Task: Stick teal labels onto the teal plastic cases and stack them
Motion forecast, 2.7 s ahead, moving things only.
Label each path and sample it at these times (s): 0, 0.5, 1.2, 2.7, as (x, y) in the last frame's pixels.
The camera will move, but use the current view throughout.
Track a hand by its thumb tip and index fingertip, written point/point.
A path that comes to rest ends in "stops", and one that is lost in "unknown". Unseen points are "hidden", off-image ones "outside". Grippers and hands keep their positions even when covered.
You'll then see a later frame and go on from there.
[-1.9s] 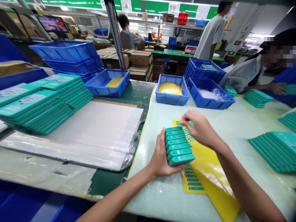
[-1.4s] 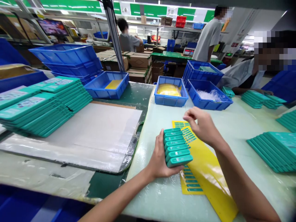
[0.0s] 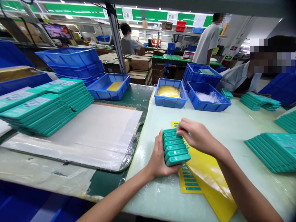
right hand: (178, 131)/(179, 135) (183, 130)/(186, 135) (176, 145)/(175, 148) (179, 154)/(179, 160)

